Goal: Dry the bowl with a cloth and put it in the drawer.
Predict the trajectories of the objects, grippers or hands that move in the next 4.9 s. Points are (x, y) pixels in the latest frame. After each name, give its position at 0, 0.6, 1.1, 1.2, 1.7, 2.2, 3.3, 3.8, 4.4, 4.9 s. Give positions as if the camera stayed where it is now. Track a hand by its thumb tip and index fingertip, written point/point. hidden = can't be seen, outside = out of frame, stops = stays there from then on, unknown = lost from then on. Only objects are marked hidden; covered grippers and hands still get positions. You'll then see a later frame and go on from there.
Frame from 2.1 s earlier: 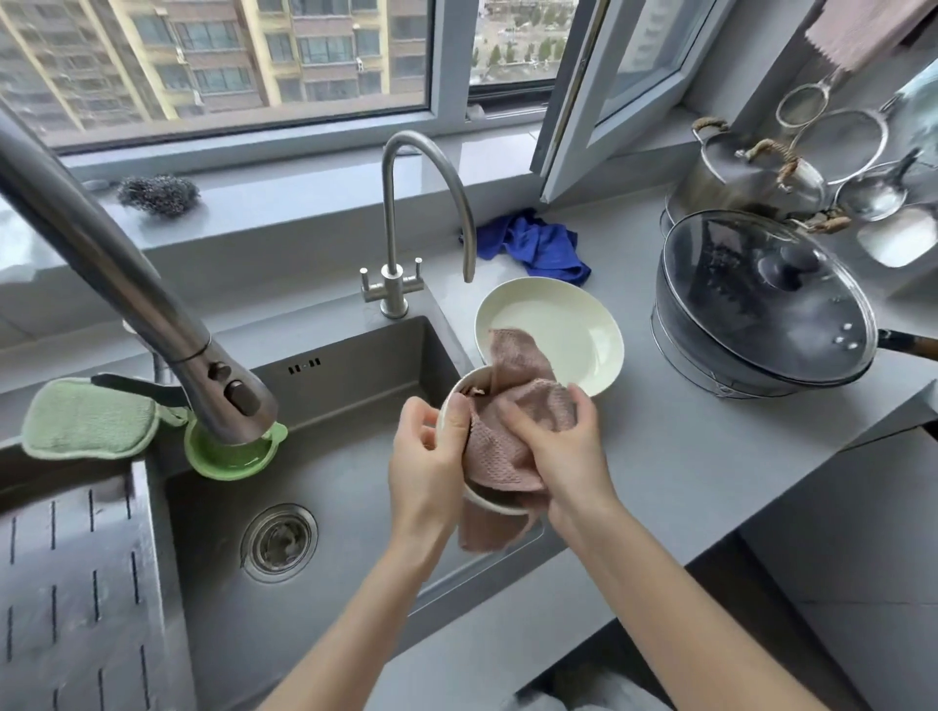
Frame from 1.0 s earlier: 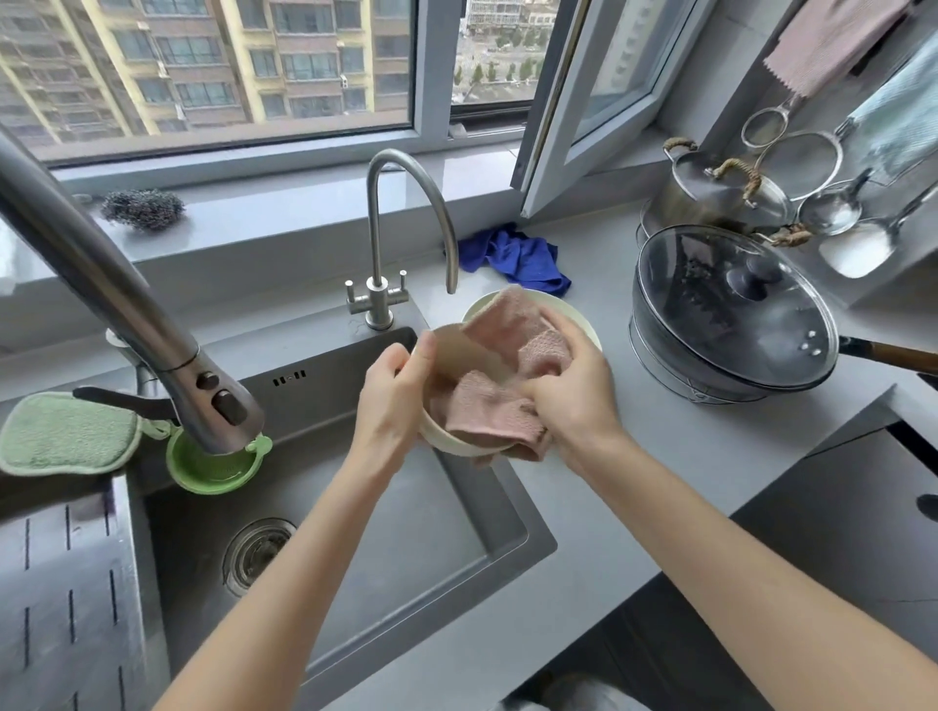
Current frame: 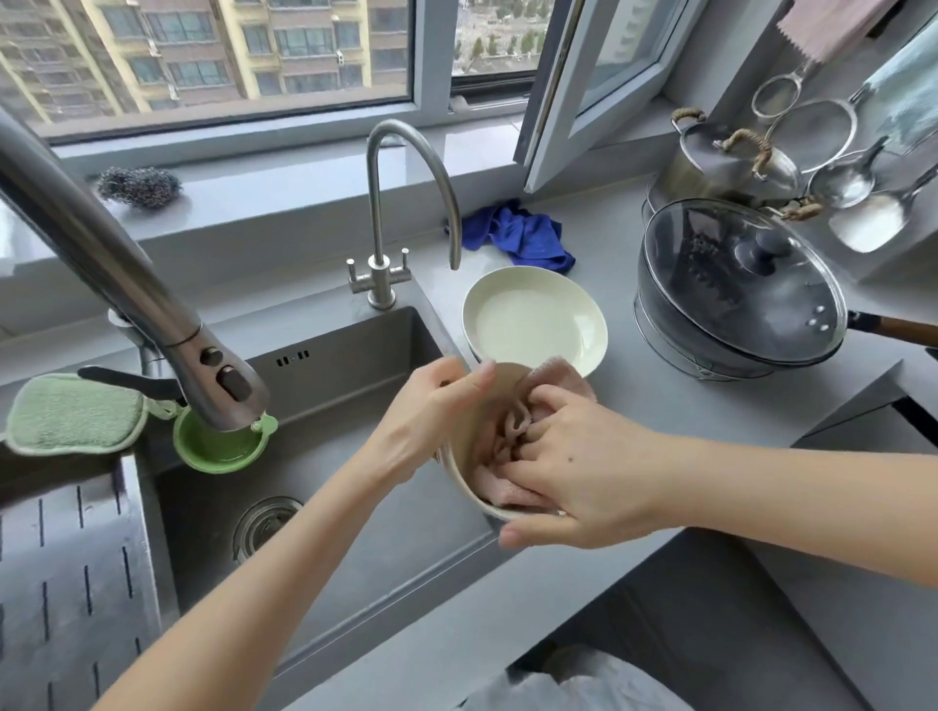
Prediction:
cream dimpled bowl: (495, 437) (488, 450) (500, 420) (492, 420) (500, 387) (511, 469) (507, 337) (530, 287) (548, 300) (567, 270)
pink dish cloth: (525, 432) (521, 475) (482, 462) (476, 470) (533, 387) (517, 468) (535, 308) (599, 257) (654, 259) (636, 255)
left hand: (497, 360)/(456, 398) (518, 382)/(508, 422) (481, 377)/(490, 391) (492, 374)/(494, 386) (515, 329)/(525, 354) (550, 390)/(569, 407) (525, 277)/(547, 284) (494, 329)/(500, 335) (489, 268)/(510, 288) (567, 164)/(520, 254)
right hand: (494, 515)/(533, 488) (513, 553)/(494, 503) (476, 494)/(449, 458) (492, 495)/(442, 455) (486, 479)/(456, 377) (544, 538)/(503, 501) (480, 338)/(475, 283) (601, 156)/(544, 238) (623, 153)/(602, 227) (613, 154)/(579, 186)

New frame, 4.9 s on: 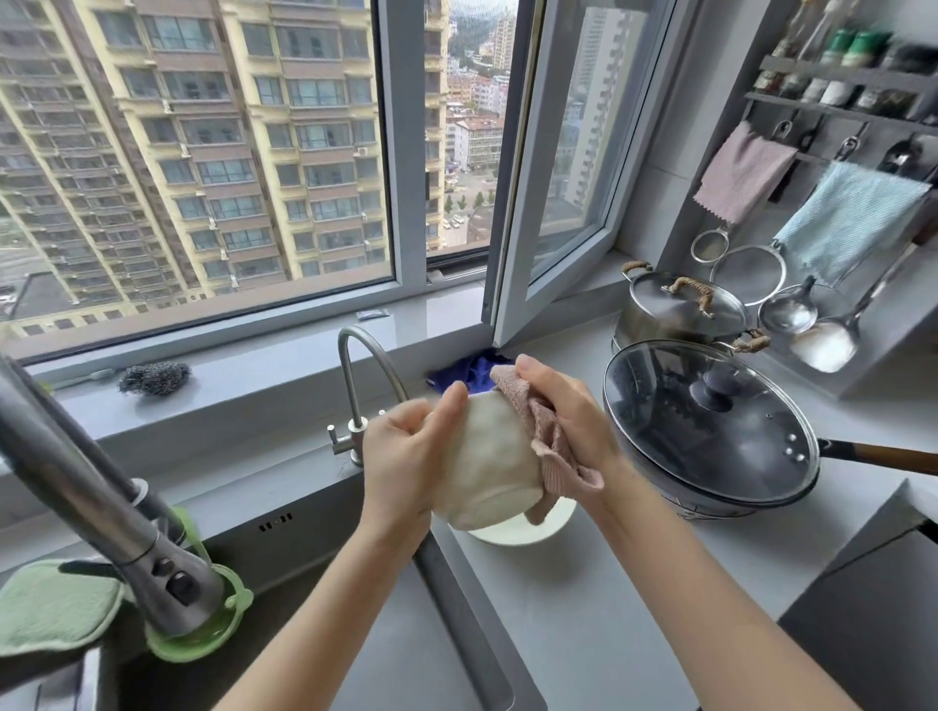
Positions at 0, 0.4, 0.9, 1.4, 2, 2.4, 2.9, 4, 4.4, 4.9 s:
cream dimpled bowl: (484, 460) (472, 458) (468, 450) (559, 476) outside hidden hidden hidden hidden hidden
pink dish cloth: (547, 440) (522, 473) (523, 482) (549, 546) outside hidden hidden hidden hidden hidden
left hand: (465, 381)/(443, 447) (429, 413)/(436, 431) (441, 374)/(447, 437) (544, 424)/(495, 475) outside outside unknown
right hand: (514, 358)/(490, 384) (533, 406)/(504, 399) (492, 370)/(471, 369) (576, 441)/(537, 430) outside/(868, 662) unknown

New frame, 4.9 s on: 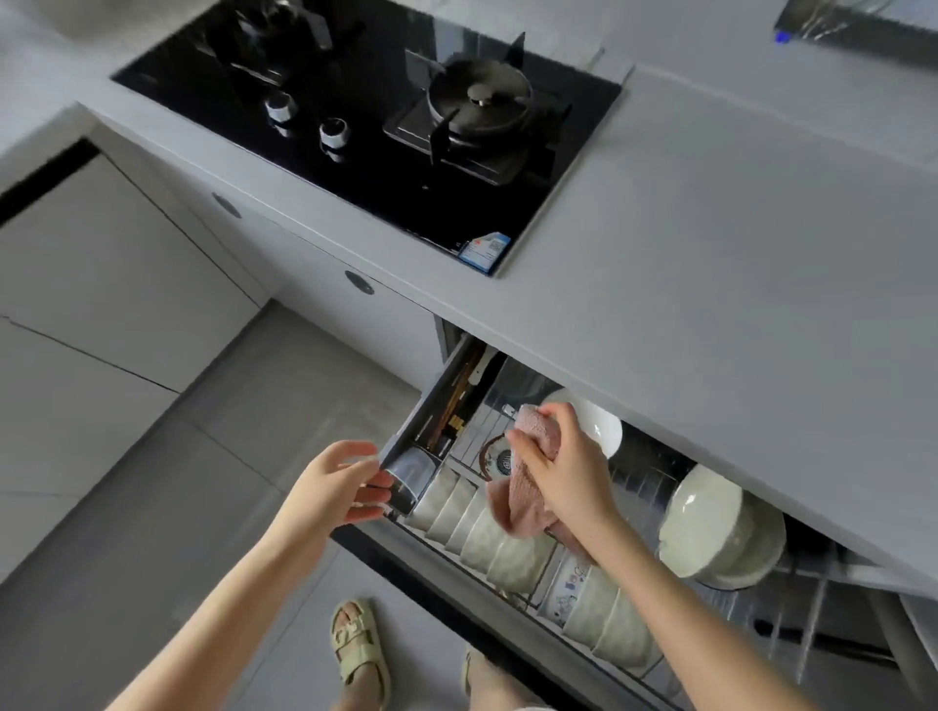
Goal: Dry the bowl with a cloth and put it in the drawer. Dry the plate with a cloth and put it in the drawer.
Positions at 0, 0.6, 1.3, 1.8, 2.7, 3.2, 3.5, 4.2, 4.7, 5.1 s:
pink dish cloth: (528, 481) outside outside outside outside outside outside outside outside outside
left hand: (375, 464)/(382, 450) outside outside outside outside outside outside outside outside outside
right hand: (504, 431)/(530, 416) outside outside outside outside outside outside outside outside outside

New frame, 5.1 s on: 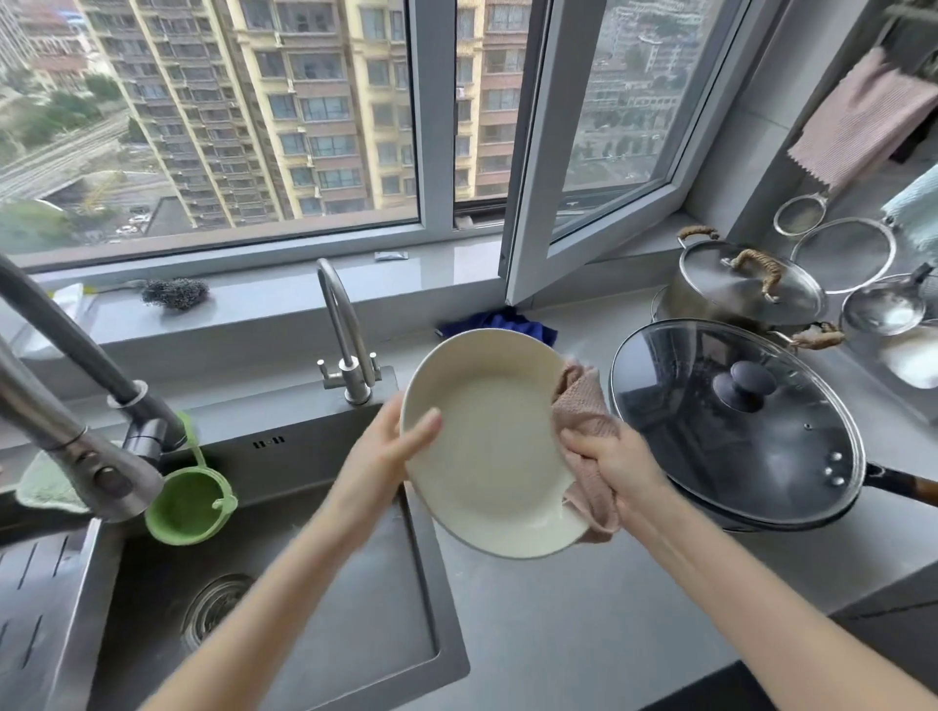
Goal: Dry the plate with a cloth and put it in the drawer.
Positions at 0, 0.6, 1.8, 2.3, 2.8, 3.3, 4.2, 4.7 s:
pink dish cloth: (586, 447) (571, 399) (571, 458) (566, 400) (602, 409) (602, 466) (695, 443) (658, 603)
cream deep plate: (498, 443) (526, 507) (526, 470) (534, 466) (529, 419) (529, 404) (531, 497) (672, 597)
left hand: (448, 414)/(456, 389) (479, 379)/(483, 423) (476, 359)/(489, 399) (494, 356)/(508, 397) (505, 315)/(522, 315) (456, 352)/(481, 353) (461, 404)/(479, 420) (584, 435)/(596, 493)
right hand: (556, 442)/(558, 422) (554, 427)/(554, 351) (470, 452)/(462, 406) (582, 410)/(575, 371) (567, 389)/(571, 395) (585, 438)/(587, 433) (733, 409)/(728, 333) (567, 588)/(569, 511)

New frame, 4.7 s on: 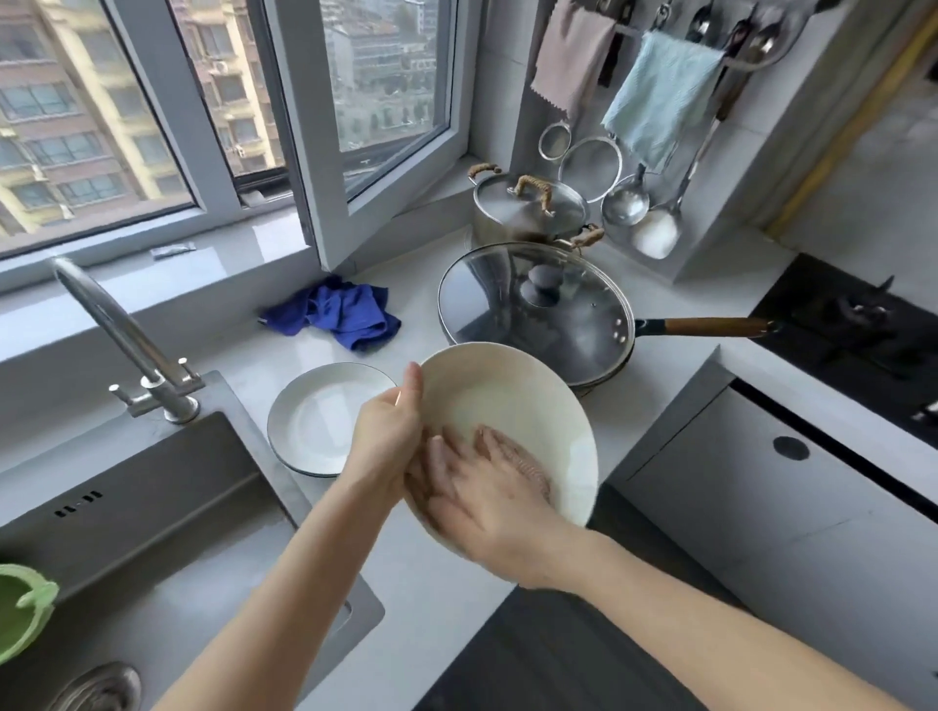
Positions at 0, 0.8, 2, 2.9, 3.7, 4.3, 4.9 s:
pink dish cloth: (506, 466) (889, 541) outside outside outside outside outside
cream deep plate: (501, 447) outside outside outside outside outside outside
left hand: (411, 355)/(436, 400) (832, 535)/(822, 584) outside outside outside outside outside
right hand: (430, 485)/(422, 427) (901, 574)/(831, 530) outside outside outside outside outside

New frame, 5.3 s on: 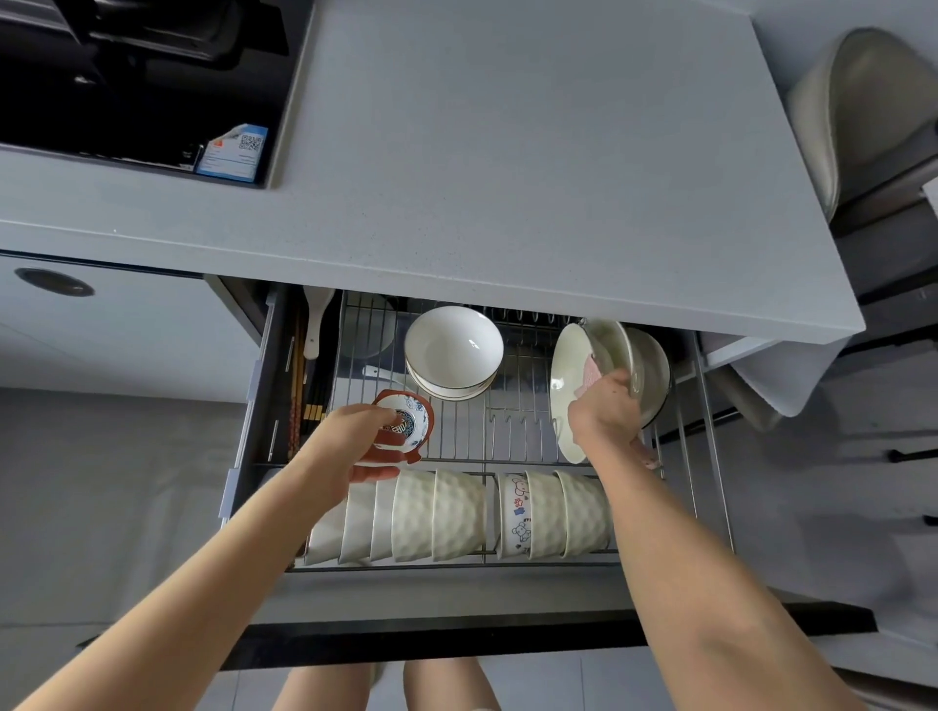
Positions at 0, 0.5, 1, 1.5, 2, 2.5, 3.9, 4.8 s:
pink dish cloth: (592, 381) (604, 371) (508, 409) (357, 468) hidden hidden hidden hidden
cream deep plate: (576, 393) (581, 382) (618, 379) (618, 379) hidden hidden hidden hidden
left hand: (393, 418)/(399, 420) (407, 420)/(406, 422) (515, 413)/(490, 402) (365, 458)/(332, 437) unknown
right hand: (589, 411)/(614, 390) (607, 378)/(640, 378) (522, 389)/(510, 381) (488, 396)/(477, 396) unknown

